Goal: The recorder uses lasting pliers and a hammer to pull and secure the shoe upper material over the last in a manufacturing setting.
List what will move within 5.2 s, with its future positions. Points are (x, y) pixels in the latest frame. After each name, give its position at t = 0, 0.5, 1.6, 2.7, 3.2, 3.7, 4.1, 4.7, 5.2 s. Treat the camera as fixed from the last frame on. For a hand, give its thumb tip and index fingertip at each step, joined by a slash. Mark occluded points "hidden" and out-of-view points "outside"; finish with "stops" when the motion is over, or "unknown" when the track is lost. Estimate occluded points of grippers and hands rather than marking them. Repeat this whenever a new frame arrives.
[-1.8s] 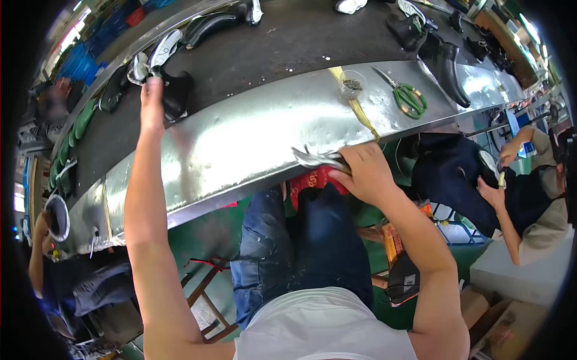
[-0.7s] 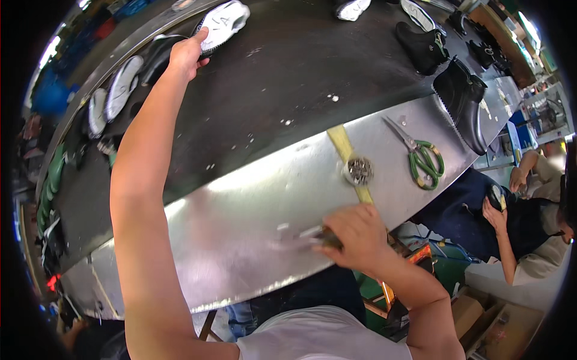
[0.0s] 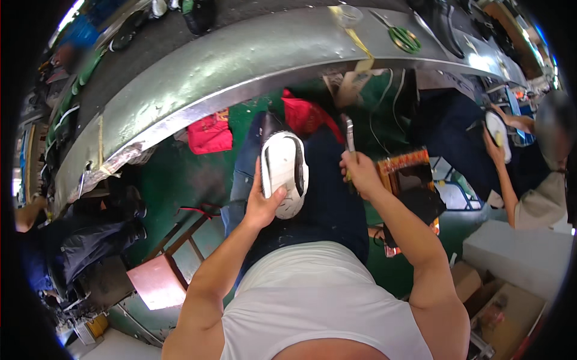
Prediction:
metal lasting pliers with yellowish handles: (350, 151) (331, 176) (313, 170) (320, 53) (320, 53) (320, 53) (320, 53) (312, 40) (328, 167)
black shoe on green last with white insole: (283, 171) (295, 176) (291, 186) (288, 186) (294, 178) (299, 173) (333, 154) (293, 181) (293, 180)
left hand: (287, 188)/(266, 161) (302, 140)/(302, 129) (285, 153)/(287, 137) (245, 169)/(262, 151) (266, 156)/(286, 158) (279, 149)/(291, 144) (337, 200)/(330, 140) (297, 155)/(294, 139) (291, 152)/(296, 135)
right hand: (343, 154)/(342, 158) (331, 189)/(330, 187) (315, 185)/(318, 187) (297, 148)/(277, 159) (302, 144)/(292, 153) (314, 144)/(297, 152) (336, 101)/(297, 116) (320, 39)/(336, 27) (328, 180)/(325, 182)

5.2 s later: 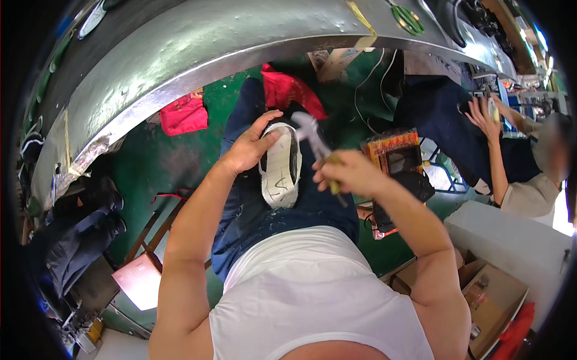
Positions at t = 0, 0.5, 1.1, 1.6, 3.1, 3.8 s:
metal lasting pliers with yellowish handles: (322, 154) (309, 155) (306, 159) (305, 134) (307, 170) (309, 171)
black shoe on green last with white insole: (280, 166) (282, 166) (281, 168) (281, 165) (296, 158) (288, 153)
left hand: (277, 135)/(282, 115) (278, 132)/(283, 114) (278, 132)/(282, 115) (279, 137)/(284, 113) (290, 181)/(267, 155) (264, 150)/(264, 144)
right hand: (321, 168)/(316, 169) (307, 171)/(309, 173) (312, 175)/(317, 170) (302, 151)/(308, 151) (328, 179)/(331, 178) (323, 183)/(325, 172)

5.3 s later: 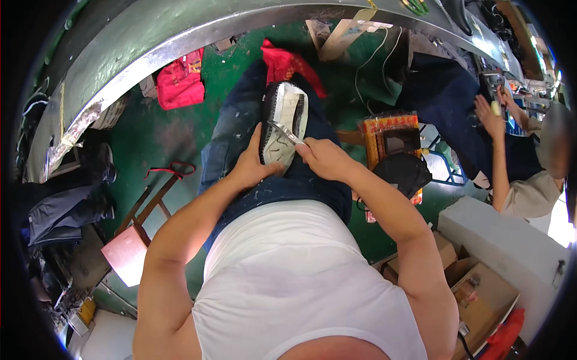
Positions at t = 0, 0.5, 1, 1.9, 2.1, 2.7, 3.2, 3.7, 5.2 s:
metal lasting pliers with yellowish handles: (293, 139) (308, 132) (310, 86) (321, 124) (309, 144) (316, 145) (309, 152) (292, 125) (319, 149)
left hand: (278, 157)/(262, 128) (266, 154)/(255, 120) (281, 145)/(259, 128) (284, 150)/(257, 124) (278, 147)/(261, 128) (265, 126)/(261, 122) (278, 129)/(260, 125) (284, 137)/(259, 123) (273, 139)/(261, 122)
right hand: (299, 143)/(306, 152) (310, 146)/(308, 152) (305, 70)/(295, 88) (311, 130)/(313, 138) (313, 159)/(319, 164) (314, 156)/(321, 163) (307, 163)/(314, 168) (294, 135)/(305, 145) (328, 171)/(326, 167)

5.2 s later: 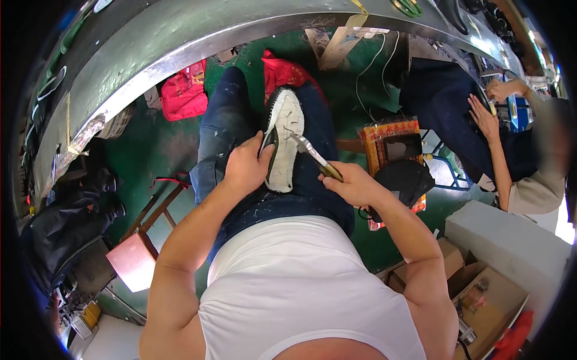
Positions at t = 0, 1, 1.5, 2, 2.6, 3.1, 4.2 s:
metal lasting pliers with yellowish handles: (316, 157) (313, 146) (309, 144) (317, 149) (302, 143) (313, 111) (326, 155)
left hand: (270, 149)/(259, 132) (281, 158)/(277, 158) (263, 140)/(266, 129) (289, 151)/(269, 117) (276, 141)/(261, 109) (282, 139)/(283, 114) (291, 140)/(269, 108)
right hand: (325, 180)/(325, 176) (337, 163)/(343, 157) (335, 156)/(342, 145) (333, 161)/(329, 146) (301, 156)/(305, 164) (316, 116)/(321, 133) (330, 167)/(335, 171)

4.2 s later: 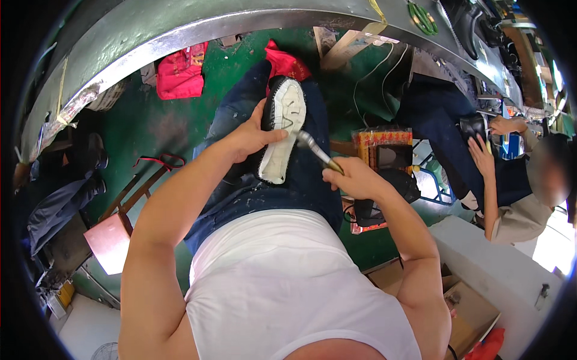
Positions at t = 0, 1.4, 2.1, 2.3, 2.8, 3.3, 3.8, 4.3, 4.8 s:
metal lasting pliers with yellowish handles: (321, 155) (327, 157) (331, 153) (331, 149) (333, 161) (332, 180) (355, 141) (308, 22) outside
black shoe on green last with white insole: (281, 130) (271, 112) (243, 66) (247, 73) (274, 116) (276, 126) (253, 95) outside outside
left hand: (288, 135)/(269, 100) (265, 91)/(269, 92) (210, 49)/(251, 51) (216, 56)/(254, 58) (264, 100)/(261, 99) (262, 108)/(267, 114) (217, 74)/(250, 75) (200, 21)/(176, 7) outside
right hand: (324, 167)/(328, 172) (333, 160)/(321, 169) (325, 169)/(326, 171) (334, 173)/(333, 147) (348, 176)/(353, 159) (348, 200)/(355, 192) (347, 164)/(346, 148) (325, 41)/(326, 16) (330, 6)/outside

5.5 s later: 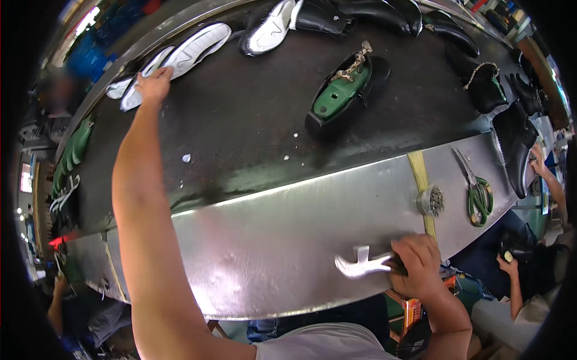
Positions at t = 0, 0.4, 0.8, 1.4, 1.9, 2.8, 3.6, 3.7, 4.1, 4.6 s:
metal lasting pliers with yellowish handles: (374, 265) (373, 265) (374, 241) (357, 314) (368, 311) (366, 338) (400, 345) (363, 352) (353, 346) (347, 325)
black shoe with marked white insole: (269, 28) (274, 28) (213, 164) (211, 348) (190, 322) (329, 356) outside outside outside (328, 355)
black shoe with marked white insole: (197, 49) (213, 36) (168, 118) (136, 289) (152, 295) stops
left hand: (169, 69)/(164, 68) (265, 36)/(236, 44) (183, 147)/(167, 153) (216, 270)/(166, 227) (179, 220)/(171, 181) (331, 309)/(336, 291) (331, 341)/(327, 319) (328, 334)/(324, 313) (330, 330)/(325, 308) (321, 315)/(323, 298)
right hand: (393, 262)/(394, 244) (390, 262)/(393, 244) (386, 252)/(395, 233) (362, 320)/(367, 312) (364, 324)/(376, 310) (362, 351)/(362, 345) (388, 359)/(382, 351) outside/(358, 359) (353, 357)/(347, 352) (350, 336)/(353, 329)

